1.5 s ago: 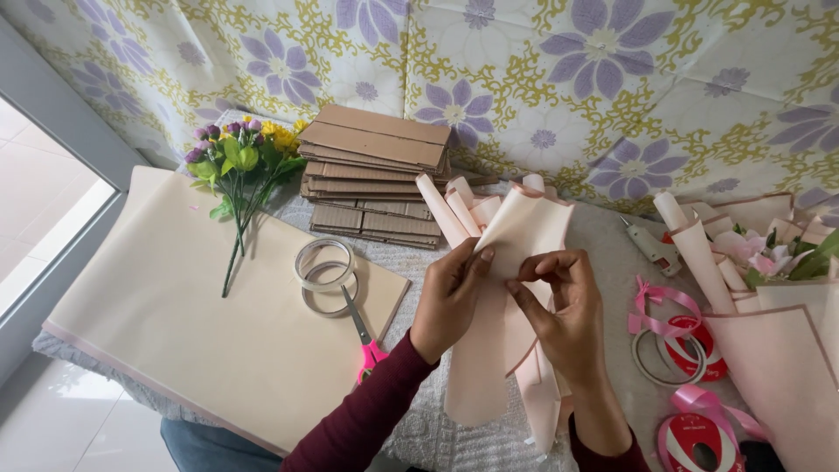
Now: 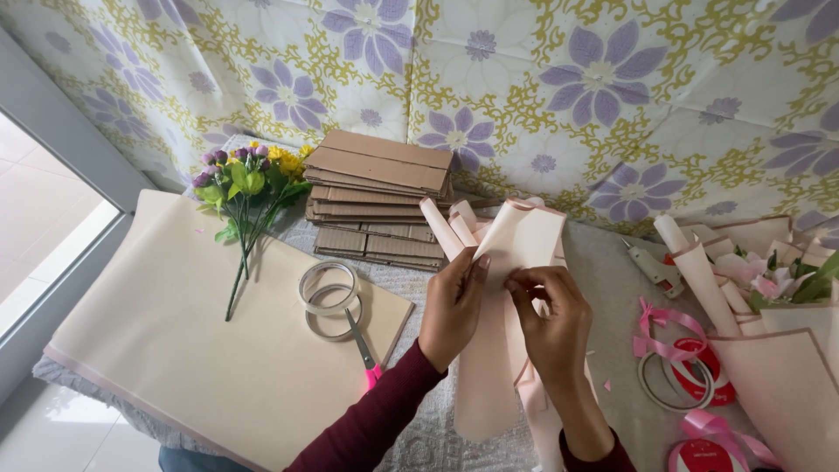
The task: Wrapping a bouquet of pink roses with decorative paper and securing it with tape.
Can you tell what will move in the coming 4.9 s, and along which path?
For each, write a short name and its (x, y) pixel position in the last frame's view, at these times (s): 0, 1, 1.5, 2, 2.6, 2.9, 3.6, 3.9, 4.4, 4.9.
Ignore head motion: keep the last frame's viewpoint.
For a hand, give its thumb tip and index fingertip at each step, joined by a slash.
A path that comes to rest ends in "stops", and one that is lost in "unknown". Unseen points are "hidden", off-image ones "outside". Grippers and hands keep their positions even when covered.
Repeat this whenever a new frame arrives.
small pale pink wrapping paper sheet: (501, 312) (466, 359) (478, 364) stops
left hand: (477, 265)/(492, 264) (439, 305)/(434, 298) (453, 308)/(473, 292) (457, 337)/(471, 312) (457, 340)/(473, 311) (461, 354)/(472, 309) stops
right hand: (510, 279)/(513, 277) (466, 330)/(469, 315) (471, 329)/(472, 319) (472, 324)/(471, 319) (477, 327)/(478, 303) (477, 328)/(476, 306) (490, 310)/(497, 288) (481, 342)/(480, 335) (481, 338)/(476, 340) (485, 346)/(492, 315)

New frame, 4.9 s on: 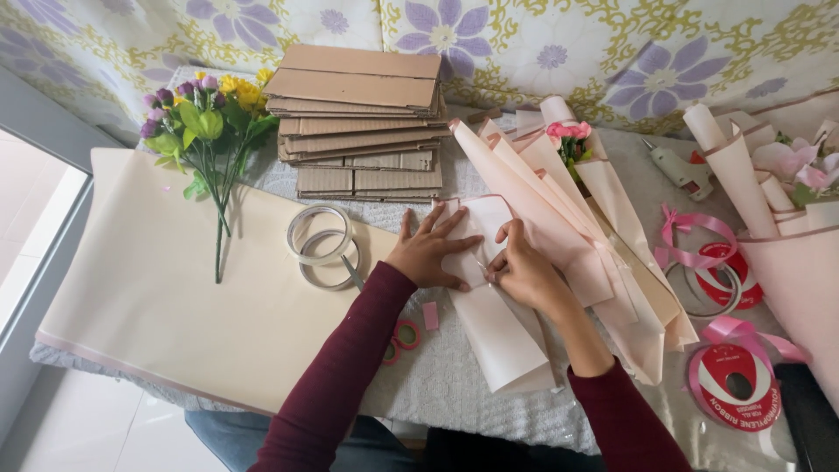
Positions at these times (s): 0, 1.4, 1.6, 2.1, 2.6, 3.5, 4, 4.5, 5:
left hand: (471, 294)/(479, 241) (486, 289)/(479, 214) (487, 296)/(467, 222) (484, 311)/(463, 223) (487, 271)/(460, 221) (486, 261)/(468, 215) (451, 241)/(433, 195) (477, 273)/(467, 259) (484, 271)/(465, 255)
right hand: (493, 279)/(499, 245) (499, 275)/(494, 272) (494, 268)/(492, 266) (491, 273)/(490, 273) (488, 271)/(493, 271) (487, 276)/(490, 276) (491, 279)/(493, 281) (489, 280)/(493, 282) (502, 288)/(516, 299)

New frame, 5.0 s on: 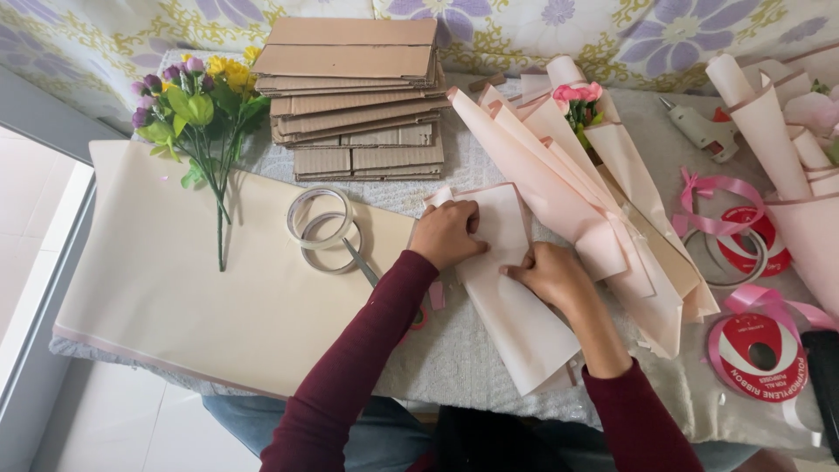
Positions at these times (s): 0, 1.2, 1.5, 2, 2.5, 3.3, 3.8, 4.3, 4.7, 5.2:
small pale pink wrapping paper sheet: (505, 286) (503, 288) (491, 281) (559, 263) (611, 236) (528, 274) (528, 272) (533, 268) stops
pink rose bouquet wrapped in pink paper: (594, 207) (594, 207) (594, 207) (594, 207) (601, 173) (546, 212) stops
left hand: (491, 248)/(471, 232) (476, 227)/(471, 224) (457, 258)/(419, 233) (469, 251)/(456, 245) (608, 234)/(553, 219) (566, 262)/(572, 204) (535, 201)/(496, 145) (564, 242)/(536, 184) (543, 244)/(529, 186) (544, 243)/(523, 184)
right hand: (510, 265)/(525, 275) (513, 277)/(533, 278) (506, 277)/(519, 278) (574, 292)/(575, 262) (660, 216)/(652, 192) (555, 264)/(569, 211) (537, 267)/(536, 217) (547, 260)/(548, 207) (539, 265)/(543, 214) (536, 268)/(587, 205)

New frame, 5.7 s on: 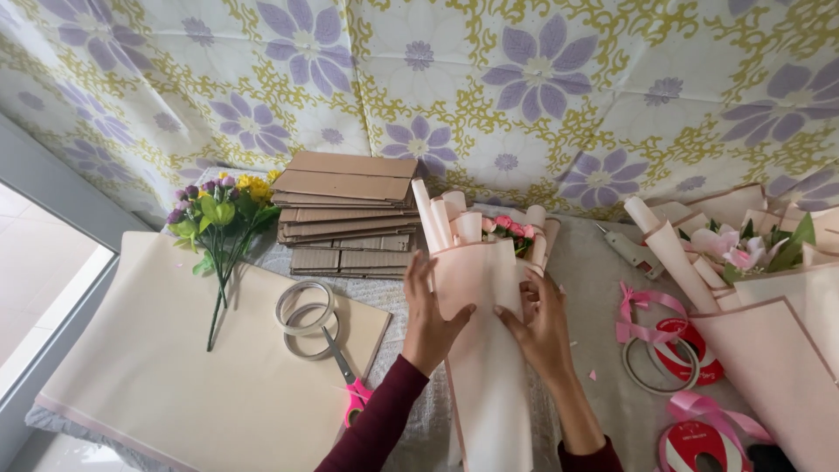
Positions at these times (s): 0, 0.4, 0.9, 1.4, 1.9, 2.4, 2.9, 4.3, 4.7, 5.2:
small pale pink wrapping paper sheet: (485, 351) (486, 331) (476, 337) (478, 341) (483, 340) (466, 340) (440, 284) (420, 385) (445, 369) (465, 363)
pink rose bouquet wrapped in pink paper: (503, 307) (503, 307) (503, 307) (503, 307) (503, 307) (503, 307) (503, 307) (503, 307) (528, 316) (564, 312)
left hand: (471, 305)/(436, 258) (475, 278)/(468, 264) (465, 278)/(454, 263) (458, 293)/(440, 278) (453, 278)/(429, 259) (468, 282)/(436, 255) (430, 258)/(439, 252) (410, 281)/(408, 268) (402, 261)/(408, 255) (424, 266)/(427, 261)
right hand: (493, 309)/(525, 269) (555, 290)/(527, 270) (521, 300)/(514, 282) (515, 301)/(512, 278) (490, 320)/(502, 278) (494, 311)/(487, 282) (429, 295)/(443, 252) (438, 347)/(431, 326) (518, 347)/(560, 285) (461, 337)/(450, 323)

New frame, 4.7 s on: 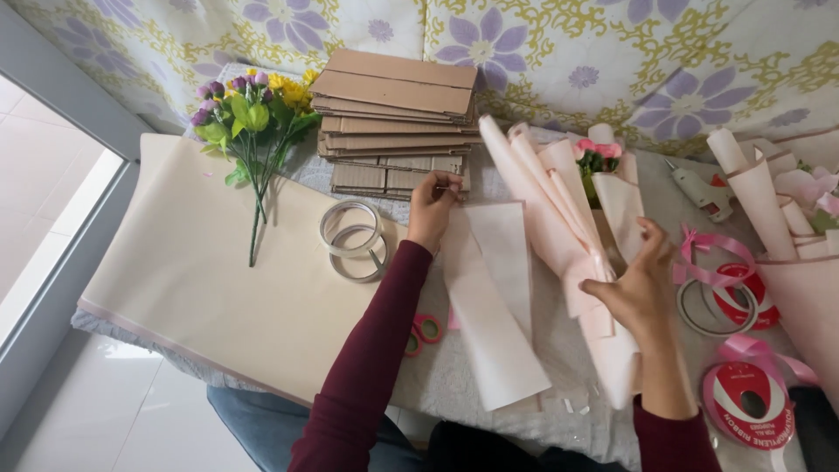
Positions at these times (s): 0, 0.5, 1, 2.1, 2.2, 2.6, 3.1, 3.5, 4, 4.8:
small pale pink wrapping paper sheet: (493, 302) (516, 298) (512, 301) (517, 279) (514, 284) (519, 293) (517, 290) (518, 286) (519, 290) (520, 303)
pink rose bouquet wrapped in pink paper: (593, 254) (633, 253) stops
left hand: (454, 188)/(461, 181) (479, 195)/(484, 190) (482, 235)/(474, 225) (477, 209)/(472, 204) (479, 195)/(470, 193) (475, 242)/(467, 228) (482, 241)/(467, 227) (482, 227)/(460, 225) (479, 219)/(458, 215) (480, 228)/(460, 217)
right hand: (582, 286)/(639, 224) (513, 271)/(501, 256) (502, 270)/(498, 266) (504, 269)/(498, 247) (512, 264)/(507, 243) (511, 277)/(509, 272) (511, 283)/(517, 275) (514, 285)/(518, 260) (521, 283)/(519, 264) (532, 301)/(536, 293)

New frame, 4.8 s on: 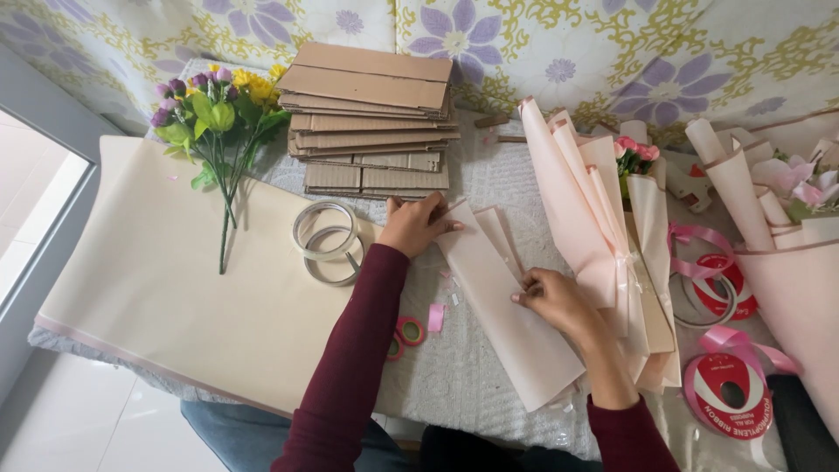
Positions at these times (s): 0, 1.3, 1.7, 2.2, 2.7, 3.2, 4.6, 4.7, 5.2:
small pale pink wrapping paper sheet: (505, 302) (503, 315) (497, 322) (492, 282) (485, 251) (462, 228) (483, 267) (483, 269) (490, 287)
left hand: (462, 226)/(442, 215) (458, 237)/(451, 214) (467, 249)/(459, 219) (481, 217)/(453, 186) (472, 228)/(459, 194) (404, 193)/(421, 190) (453, 225)/(458, 207) (445, 217)/(446, 199) (434, 236)/(447, 217)
right hand: (517, 299)/(520, 291) (515, 314)/(520, 322) (512, 334)/(518, 337) (495, 288)/(504, 292) (498, 257)/(500, 263) (522, 261)/(538, 243) (489, 261)/(489, 253) (490, 266)/(486, 258) (484, 266)/(486, 262)

